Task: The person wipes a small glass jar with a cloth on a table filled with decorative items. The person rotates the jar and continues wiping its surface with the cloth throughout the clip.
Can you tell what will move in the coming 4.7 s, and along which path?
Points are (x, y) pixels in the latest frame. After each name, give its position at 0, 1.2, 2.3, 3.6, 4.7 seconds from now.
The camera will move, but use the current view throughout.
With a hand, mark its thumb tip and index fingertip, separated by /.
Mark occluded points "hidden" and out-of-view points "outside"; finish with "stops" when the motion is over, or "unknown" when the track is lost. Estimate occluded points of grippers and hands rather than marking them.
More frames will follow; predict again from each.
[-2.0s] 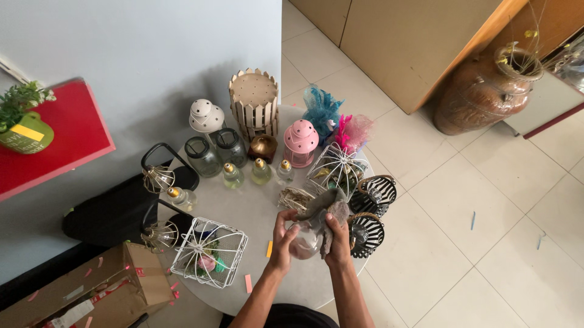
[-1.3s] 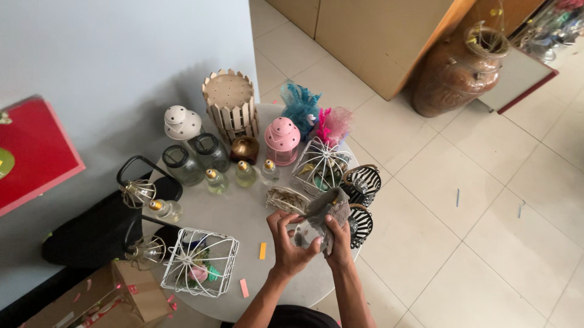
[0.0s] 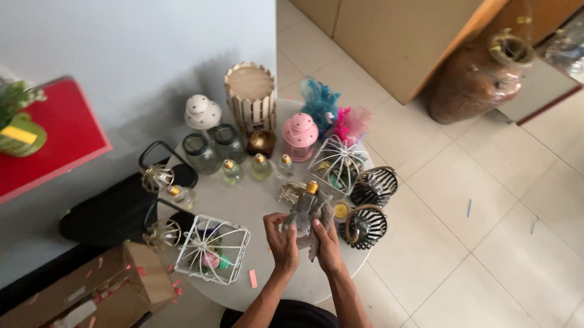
bulb-shaped glass jar with gold cap: (304, 214) (269, 211) (295, 213) (236, 216) (240, 209)
grey cloth: (318, 217) (284, 211) (305, 209) (254, 224) (269, 211)
left hand: (293, 225)/(285, 216) (269, 224)/(258, 208) (289, 221)/(283, 204) (234, 234)/(220, 220) (247, 230)/(222, 210)
right hand: (317, 221)/(317, 206) (284, 220)/(284, 202) (306, 213)/(310, 193) (255, 231)/(254, 212) (272, 217)/(270, 198)

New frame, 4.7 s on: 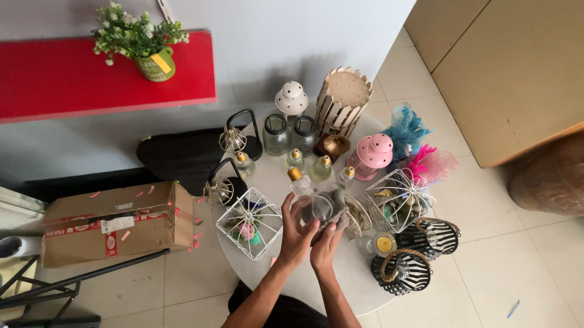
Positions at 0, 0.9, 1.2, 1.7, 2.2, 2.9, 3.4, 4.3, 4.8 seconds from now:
bulb-shaped glass jar with gold cap: (310, 200) (317, 208) (311, 206) (314, 205) (317, 205) (331, 212) (330, 214) (326, 213) (320, 204)
grey cloth: (332, 213) (329, 228) (325, 231) (331, 225) (331, 223) (343, 208) (342, 210) (341, 211) (334, 219)
left hand: (316, 222)/(295, 194) (325, 229)/(303, 197) (318, 225)/(297, 193) (310, 228)/(304, 193) (316, 230)/(305, 192) (330, 234)/(314, 202) (319, 228)/(313, 208) (306, 217)/(313, 212) (304, 214)/(309, 204)
right hand: (335, 220)/(336, 201) (342, 214)/(327, 204) (331, 220)/(329, 207) (333, 216)/(328, 204) (325, 217)/(326, 202) (339, 207)/(344, 194) (342, 210)/(344, 198) (339, 213)/(341, 200) (328, 218)/(330, 206)

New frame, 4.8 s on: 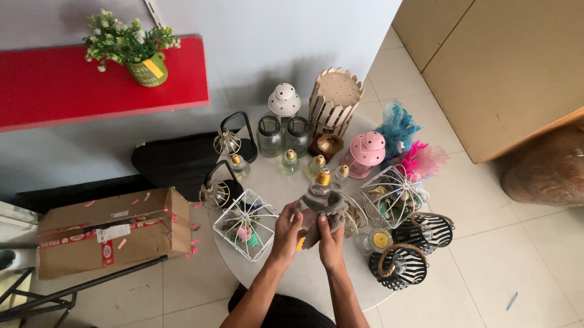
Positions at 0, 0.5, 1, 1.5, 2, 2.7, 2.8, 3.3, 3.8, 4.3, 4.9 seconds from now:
bulb-shaped glass jar with gold cap: (314, 203) (317, 205) (311, 198) (309, 202) (315, 207) (318, 209) (318, 209) (320, 210) (319, 208) (319, 209) (317, 218)
grey cloth: (328, 217) (331, 217) (330, 213) (326, 225) (324, 229) (325, 230) (326, 231) (328, 230) (324, 232) (328, 224) (332, 214)
left hand: (298, 213)/(303, 204) (315, 225)/(307, 202) (312, 222)/(302, 195) (313, 221)/(292, 192) (318, 227)/(300, 196) (318, 228)/(300, 196) (318, 228)/(301, 196) (320, 230)/(304, 197) (317, 226)/(301, 194) (318, 229)/(304, 200) (298, 221)/(305, 216)
right hand: (323, 216)/(324, 204) (323, 218)/(329, 204) (324, 219)/(327, 202) (324, 216)/(325, 205) (336, 214)/(323, 205) (337, 214)/(328, 203) (337, 214)/(326, 204) (337, 215)/(329, 203) (336, 216)/(324, 207) (336, 214)/(329, 203) (324, 217)/(330, 200)

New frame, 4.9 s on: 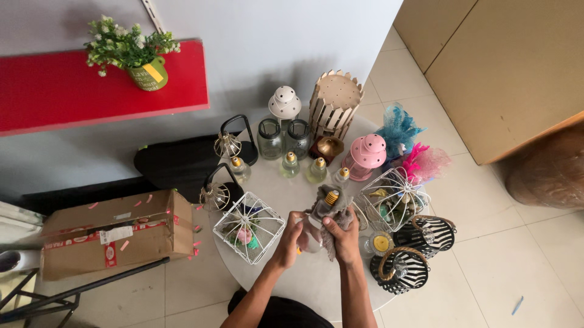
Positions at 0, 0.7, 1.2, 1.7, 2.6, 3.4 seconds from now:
right hand: (325, 218)/(331, 201) (318, 220)/(321, 206) (315, 221)/(318, 206) (318, 223)/(322, 210) (319, 223)/(325, 214) (338, 210)/(337, 203)

